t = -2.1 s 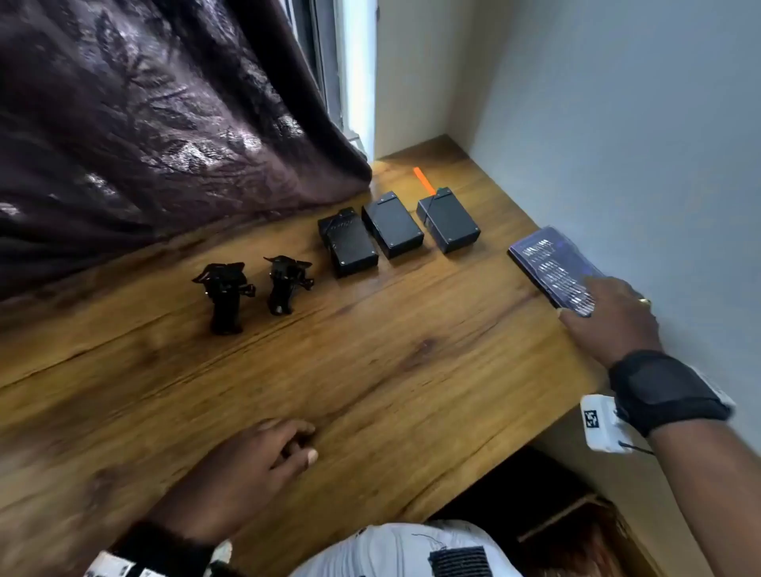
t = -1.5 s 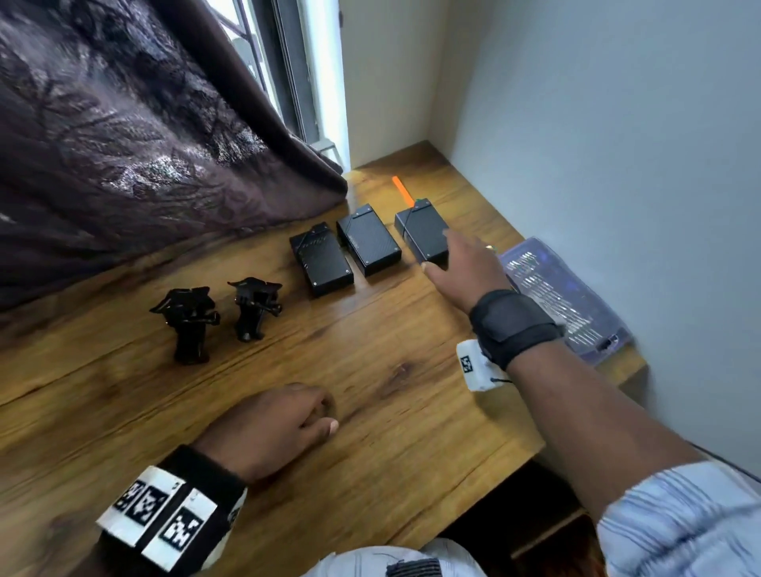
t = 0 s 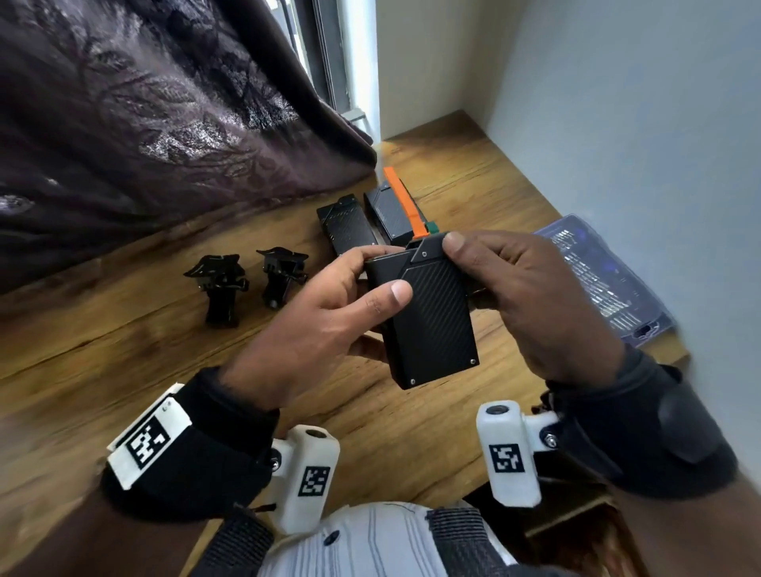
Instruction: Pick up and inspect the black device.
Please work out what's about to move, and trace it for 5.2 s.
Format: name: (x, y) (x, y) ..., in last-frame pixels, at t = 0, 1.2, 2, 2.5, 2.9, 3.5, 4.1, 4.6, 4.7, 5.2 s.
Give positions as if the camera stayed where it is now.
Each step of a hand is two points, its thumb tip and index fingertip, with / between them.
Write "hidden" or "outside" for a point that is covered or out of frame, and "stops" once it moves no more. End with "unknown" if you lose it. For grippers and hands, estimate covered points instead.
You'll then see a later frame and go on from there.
black device with orange strap: (424, 312) (339, 314) (386, 292) (418, 332) (427, 340) (388, 365) (171, 437) (88, 480) (80, 486) (76, 482)
left hand: (396, 290)/(406, 262) (305, 262)/(349, 267) (375, 379)/(342, 231) (394, 361)/(372, 238) (393, 384)/(380, 248) (368, 399)/(343, 285) (175, 407)/(202, 401) (106, 451)/(116, 458) stops
right hand: (455, 238)/(425, 256) (352, 335)/(343, 251) (417, 276)/(402, 241) (463, 239)/(367, 281) (472, 251)/(362, 286) (435, 268)/(337, 309) (203, 346)/(182, 376) (138, 424)/(156, 409) (131, 430)/(144, 414) (136, 430)/(152, 431)

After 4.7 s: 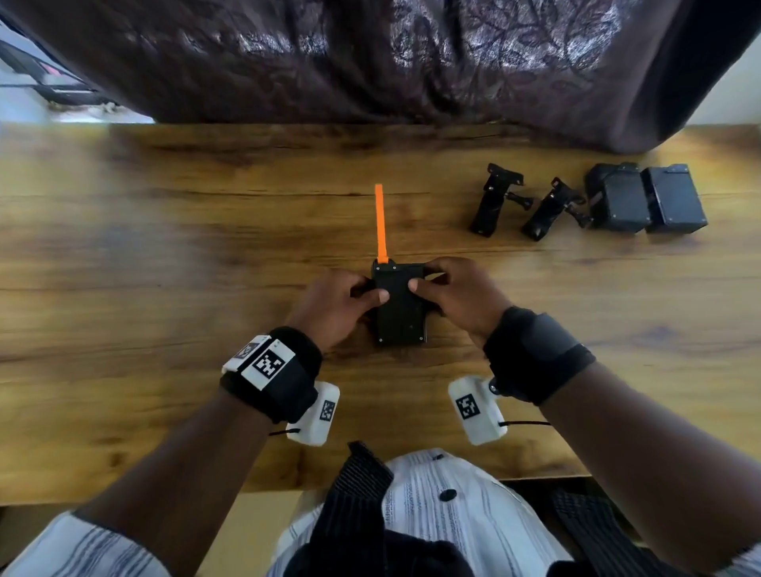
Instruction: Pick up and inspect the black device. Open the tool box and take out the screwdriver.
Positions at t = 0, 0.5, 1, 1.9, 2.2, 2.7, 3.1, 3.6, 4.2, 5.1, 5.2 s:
black device with orange strap: (400, 305) (390, 300) (437, 304) stops
screwdriver bit case with clear lid: outside outside outside outside (673, 340) (614, 371) (615, 376) (599, 369) (586, 370) (600, 382) (599, 378)
left hand: (388, 290)/(383, 300) (379, 287)/(376, 301) (466, 244)/(458, 239) (654, 332)/(652, 318) (609, 353)/(632, 294) (545, 363)/(599, 308) (527, 368)/(577, 322) (587, 299)/(616, 242) (590, 330)/(603, 322) (614, 343)/(601, 344) (612, 342)/(600, 343)
right hand: (407, 281)/(410, 273) (402, 284)/(406, 290) (518, 299)/(521, 313) outside (652, 382)/(678, 331) (585, 369)/(598, 331) (583, 361)/(593, 329) (672, 326)/(659, 314) (655, 305)/(646, 295) (653, 409)/(661, 430) (660, 410)/(662, 428)

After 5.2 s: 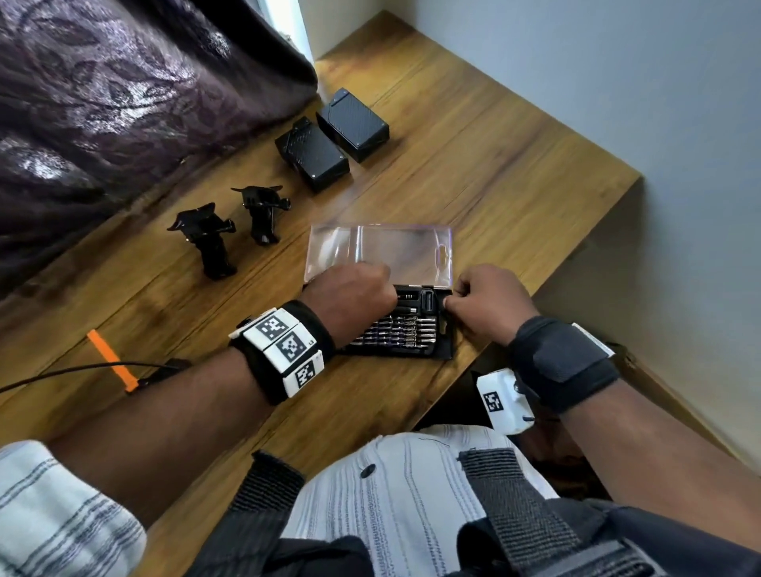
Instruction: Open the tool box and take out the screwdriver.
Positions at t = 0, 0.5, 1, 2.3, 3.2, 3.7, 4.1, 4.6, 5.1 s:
screwdriver bit case with clear lid: (388, 321) (384, 305) (375, 308) (383, 309) (385, 308) (378, 325) stops
blue and black screwdriver: hidden hidden (339, 243) (275, 308) stops
blue holder strip of bits: (426, 332) (426, 332) (426, 332) (426, 332) (434, 290) (411, 284) (375, 286) (308, 266) (298, 258)
left hand: (371, 288)/(366, 295) (363, 280)/(361, 272) (340, 250)/(337, 240) (297, 335)/(263, 329) (355, 364)/(321, 265) (395, 303)/(369, 236) (389, 279)/(383, 268) (349, 251)/(346, 235) (350, 244)/(342, 231)
right hand: (453, 302)/(465, 313) (442, 267)/(455, 273) (439, 265)/(450, 273) (457, 267)/(455, 271) (443, 272)/(447, 282) (430, 262)/(435, 269) (381, 236)/(386, 242) (380, 220)/(371, 230) (364, 228)/(362, 229)

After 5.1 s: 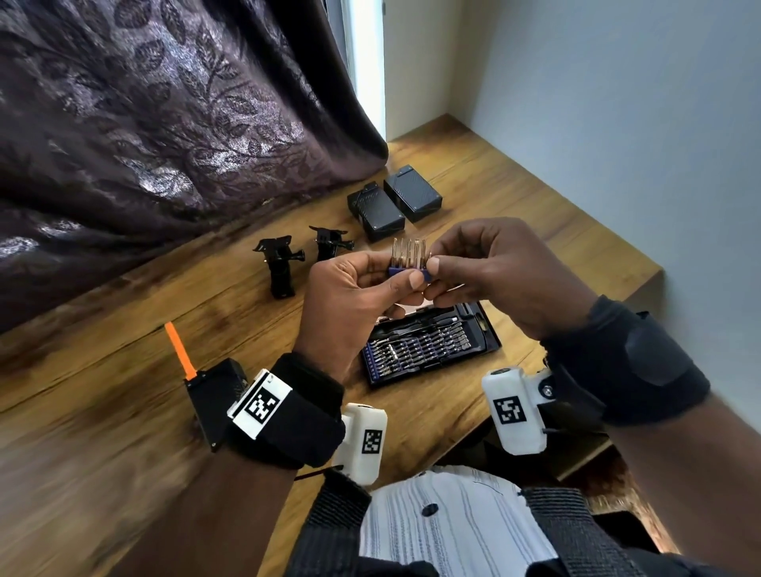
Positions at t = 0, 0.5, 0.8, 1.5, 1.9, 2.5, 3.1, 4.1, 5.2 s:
blue holder strip of bits: (408, 264) (414, 272) (414, 273) (440, 292) (447, 311) (473, 330) stops
small metal screwdriver bit: hidden hidden (430, 265) (449, 289) (459, 301) (484, 314) hidden hidden hidden
left hand: (418, 275)/(411, 266) (425, 282)/(423, 271) (426, 286)/(423, 275) (436, 299)/(442, 293) (452, 323)/(460, 302) (395, 397)/(389, 298) (386, 386)/(383, 295) (385, 389)/(385, 298) (343, 320)/(321, 298)
right hand: (430, 265)/(428, 265) (431, 267)/(431, 274) (435, 261)/(434, 269) (467, 266)/(461, 284) (458, 312)/(466, 327) (479, 319)/(486, 333) (470, 324)/(485, 337) (464, 319)/(492, 333) (486, 315)/(485, 297)

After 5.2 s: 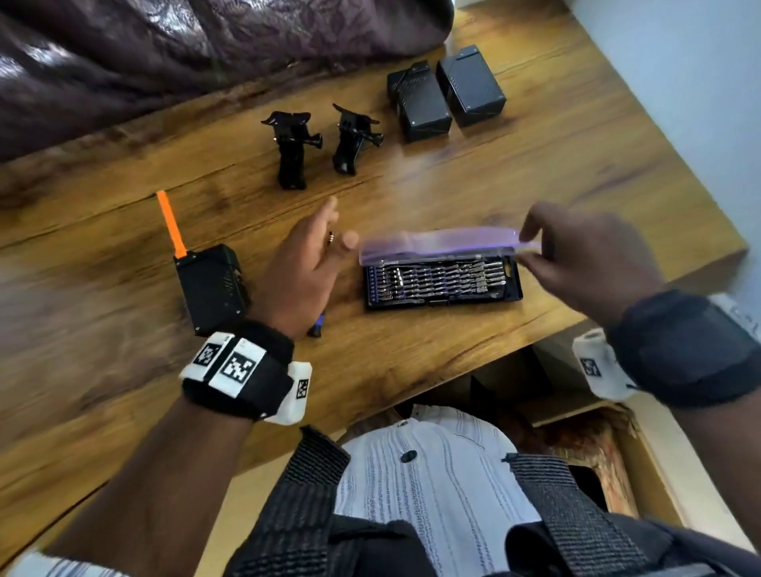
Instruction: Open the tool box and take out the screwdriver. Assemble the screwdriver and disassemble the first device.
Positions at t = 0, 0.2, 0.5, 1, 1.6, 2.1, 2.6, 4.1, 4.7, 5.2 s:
screwdriver bit case with clear lid: (441, 276) (443, 266) (445, 268) (453, 269) (601, 183) (669, 167) (645, 162) stops
blue and black screwdriver: (319, 319) (319, 319) (319, 319) (319, 319) (319, 319) (319, 319) (319, 319) outside outside outside
left hand: (350, 228)/(331, 197) (406, 274)/(386, 222) (401, 311)/(391, 235) (404, 309)/(403, 237) (500, 262)/(515, 212) (490, 258)/(498, 210) (334, 262)/(327, 226) outside outside/(9, 210) outside/(51, 243)
right hand: (519, 257)/(525, 236) (515, 301)/(518, 277) (490, 292)/(499, 267) (474, 293)/(464, 230) (592, 213)/(628, 182) (654, 186)/(695, 164) (503, 245)/(475, 236) outside outside (18, 175)/outside

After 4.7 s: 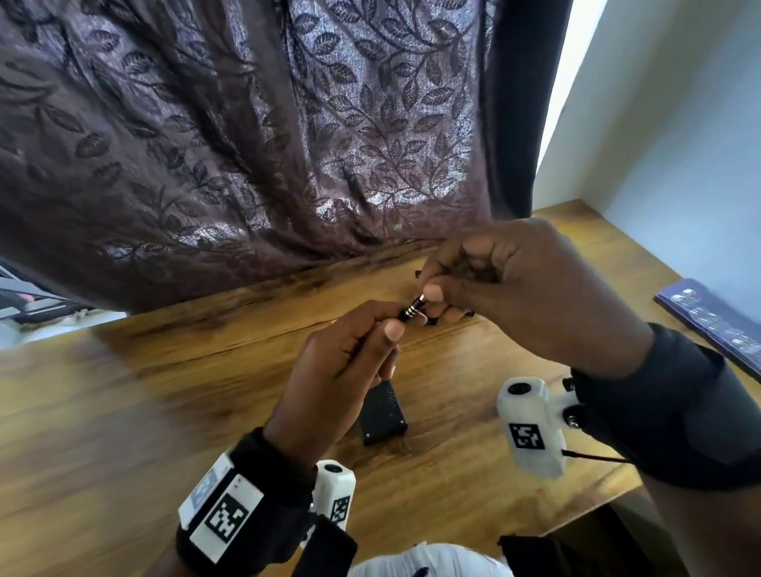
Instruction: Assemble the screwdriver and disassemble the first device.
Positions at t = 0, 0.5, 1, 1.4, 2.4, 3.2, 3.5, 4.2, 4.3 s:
black device with orange strap: (380, 412) (380, 412) (380, 412) (380, 412) (375, 401) (362, 361) (405, 290) hidden hidden
blue and black screwdriver: (407, 314) (415, 318) (369, 314) (379, 330) (407, 358) (391, 314) (454, 232) hidden hidden
small metal screwdriver bit: (422, 299) (436, 293) (311, 263) (320, 315) (364, 339) (355, 272) (388, 182) hidden hidden
left hand: (394, 322)/(422, 322) (402, 322)/(427, 343) (365, 308)/(372, 305) (372, 329)/(378, 321) (369, 390)/(342, 362) (366, 343)/(361, 330) (407, 262)/(407, 251) unknown
right hand: (424, 292)/(425, 287) (445, 304)/(434, 291) (402, 343)/(395, 343) (410, 343)/(398, 332) (415, 370)/(404, 355) (399, 328)/(390, 330) (472, 258)/(453, 238) unknown

